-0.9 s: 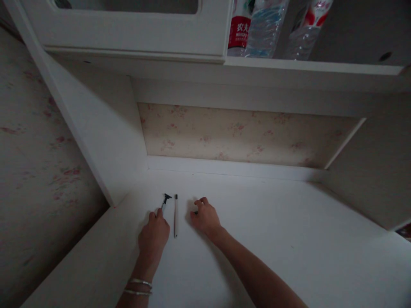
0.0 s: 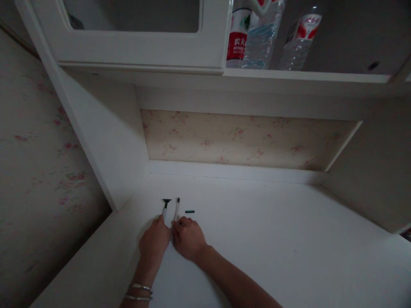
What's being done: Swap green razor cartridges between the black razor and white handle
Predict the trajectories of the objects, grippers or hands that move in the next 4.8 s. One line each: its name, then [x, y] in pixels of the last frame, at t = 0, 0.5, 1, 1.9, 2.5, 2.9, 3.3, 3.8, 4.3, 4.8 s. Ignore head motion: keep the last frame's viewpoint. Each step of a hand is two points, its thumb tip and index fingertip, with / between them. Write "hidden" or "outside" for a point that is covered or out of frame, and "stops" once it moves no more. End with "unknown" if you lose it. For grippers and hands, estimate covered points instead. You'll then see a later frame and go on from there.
left hand: [161, 224]/[164, 222] [160, 226]/[163, 217] [159, 227]/[162, 216] [158, 224]/[159, 217] [215, 243]/[219, 237] [221, 246]/[227, 242] [221, 247]/[226, 243] [221, 248]/[227, 244] stops
right hand: [175, 230]/[173, 227] [189, 218]/[185, 215] [195, 212]/[194, 213] [189, 212]/[189, 215] [221, 247]/[219, 257] [224, 254]/[217, 254] [224, 255]/[218, 257] [224, 256]/[219, 259] stops

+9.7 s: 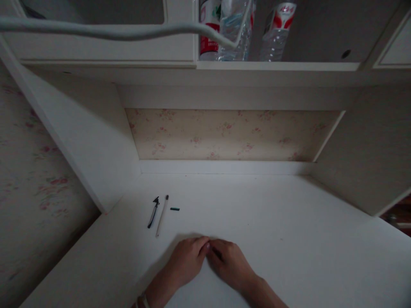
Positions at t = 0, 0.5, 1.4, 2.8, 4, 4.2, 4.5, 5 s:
left hand: [208, 245]/[214, 244] [208, 244]/[214, 244] [207, 245]/[213, 245] [208, 245]/[213, 246] [201, 234]/[206, 237] [176, 214]/[177, 213] [157, 212]/[153, 212] [155, 217]/[152, 218]

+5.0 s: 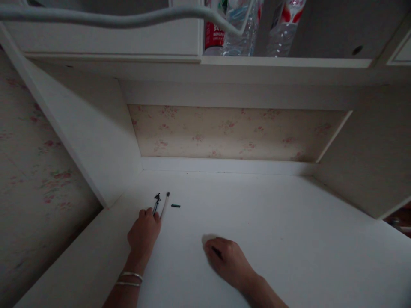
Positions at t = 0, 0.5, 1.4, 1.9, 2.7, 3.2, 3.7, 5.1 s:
black and silver razor handle: [155, 207] [157, 202] [222, 229] [211, 243] [213, 244] [224, 212] [228, 214] [224, 216]
green razor cartridge: [157, 196] [159, 189] [217, 206] [202, 219] [201, 220] [195, 216] [198, 219] [202, 225]
left hand: [156, 213]/[153, 214] [157, 208]/[158, 211] [207, 227]/[209, 230] [198, 222]/[205, 222] [199, 223]/[203, 218] [197, 219]/[196, 214] [201, 223]/[198, 216] [205, 232]/[200, 219]
right hand: [209, 246]/[210, 258] [209, 249]/[209, 260] [223, 210]/[215, 217] [209, 222]/[202, 236] [208, 224]/[206, 239] [224, 214]/[218, 210] [229, 217]/[226, 210] [225, 215]/[221, 212]

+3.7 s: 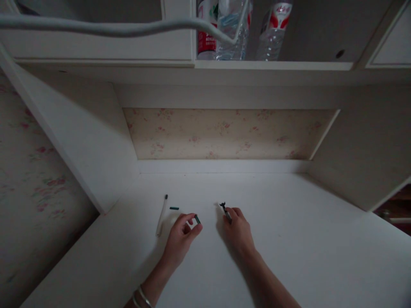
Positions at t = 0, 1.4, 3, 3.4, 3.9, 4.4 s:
black and silver razor handle: [227, 214] [223, 216] [221, 222] stops
white toothbrush: [162, 216] [162, 216] [162, 216] [162, 216] [168, 208] [174, 201]
green razor cartridge: [197, 220] [202, 225] [211, 240] [202, 225] [195, 220] [190, 215]
left hand: [201, 224]/[197, 217] [205, 232]/[199, 220] [205, 238]/[212, 233] [195, 228]/[200, 222] [187, 223]/[190, 216] [182, 220]/[186, 213]
right hand: [228, 216]/[224, 210] [224, 215]/[220, 212] [212, 235]/[212, 243] [208, 220]/[206, 231] unknown

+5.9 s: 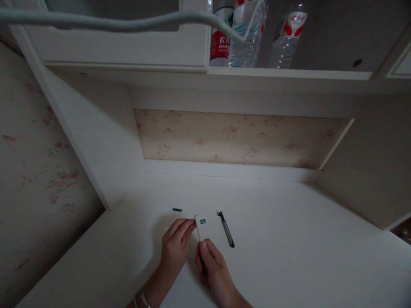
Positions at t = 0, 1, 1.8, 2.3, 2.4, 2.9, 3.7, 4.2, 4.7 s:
white toothbrush: [199, 235] [196, 238] [200, 237] [207, 232] [199, 237] [202, 235] [208, 231] [201, 237] [201, 237]

